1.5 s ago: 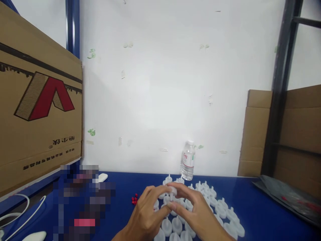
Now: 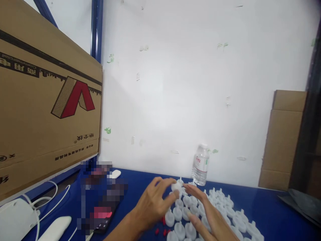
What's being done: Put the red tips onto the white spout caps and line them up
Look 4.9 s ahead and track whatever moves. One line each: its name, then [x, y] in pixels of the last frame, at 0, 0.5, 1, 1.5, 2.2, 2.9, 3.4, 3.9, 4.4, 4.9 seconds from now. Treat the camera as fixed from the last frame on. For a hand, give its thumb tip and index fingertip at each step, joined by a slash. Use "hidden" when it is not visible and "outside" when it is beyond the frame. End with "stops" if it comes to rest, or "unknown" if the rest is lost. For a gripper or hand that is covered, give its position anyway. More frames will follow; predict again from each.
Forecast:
white spout cap: [176, 188] [140, 185] hidden hidden [140, 186] stops
white spout cap: hidden hidden hidden hidden [193, 212] [191, 206] [188, 205] [166, 178] [152, 185] [151, 187]
small red tip: hidden hidden hidden hidden hidden [186, 200] [171, 187] [161, 178] [158, 179] [155, 180]
left hand: [170, 192]/[177, 191] [134, 183]/[141, 181] [146, 188]/[150, 192] [148, 190]/[150, 193] [185, 202]/[192, 205] [187, 204]/[191, 207] [188, 204]/[185, 222] [163, 178]/[165, 181] [145, 187]/[154, 186] [146, 183]/[151, 186]
right hand: [190, 217]/[187, 189] outside/[174, 230] outside outside/[178, 238] [192, 219]/[188, 205] [197, 216]/[195, 212] [195, 221]/[189, 217] [199, 210]/[190, 189] [194, 216]/[183, 205] [190, 223]/[183, 224]

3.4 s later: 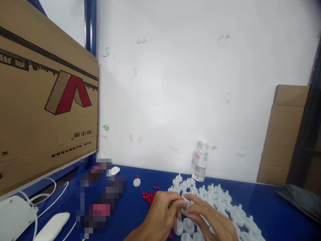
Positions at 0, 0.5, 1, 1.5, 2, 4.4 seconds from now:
white spout cap: [186, 201] [164, 175] [151, 181] stops
small red tip: [170, 183] [159, 174] [157, 175] [154, 176] [152, 177] [152, 177]
left hand: [186, 199]/[183, 218] [161, 174]/[163, 177] [144, 182]/[153, 182] [145, 179]/[150, 182] [139, 191]/[144, 194] unknown
right hand: [193, 216]/[187, 213] [197, 206]/[188, 185] [192, 211]/[181, 201] [188, 218]/[181, 219] [182, 230]/[178, 230] [194, 236]/[187, 208]

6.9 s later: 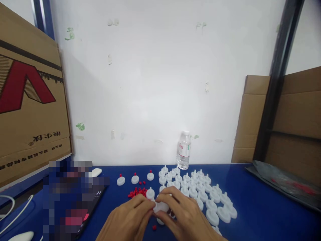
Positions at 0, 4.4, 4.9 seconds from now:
white spout cap: [161, 208] [115, 225] [115, 225]
white spout cap: hidden [161, 211] [154, 206]
small red tip: [153, 210] [114, 217] [114, 217]
right hand: [159, 208]/[156, 202] [164, 221]/[147, 197] [164, 224]/[158, 212]

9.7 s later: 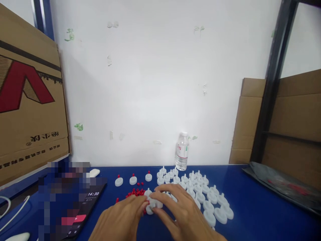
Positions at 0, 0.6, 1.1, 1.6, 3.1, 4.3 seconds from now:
white spout cap: [156, 202] [161, 170] [149, 171] stops
white spout cap: hidden hidden hidden [160, 179] [122, 195] [133, 194]
right hand: [158, 205]/[151, 196] [158, 169]/[158, 168] [153, 166]/[155, 162] [160, 175]/[159, 177] [146, 196]/[146, 199] [136, 192]/[136, 193]

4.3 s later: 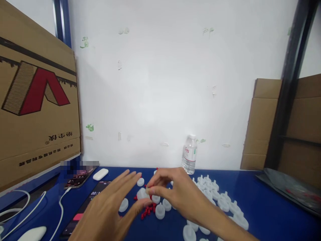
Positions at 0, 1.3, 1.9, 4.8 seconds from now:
white spout cap: [143, 195] [141, 238] stops
white spout cap: [160, 212] [131, 183] [134, 187] hidden
white spout cap: [167, 204] [167, 204] [167, 204] [164, 195]
small red tip: [150, 195] [141, 235] stops
left hand: [143, 195]/[140, 175] [141, 187]/[136, 168] [137, 189]/[135, 173] [137, 204]/[140, 186]
right hand: [147, 193]/[147, 195] [157, 206]/[156, 201] [157, 188]/[152, 190] [162, 193]/[162, 195]

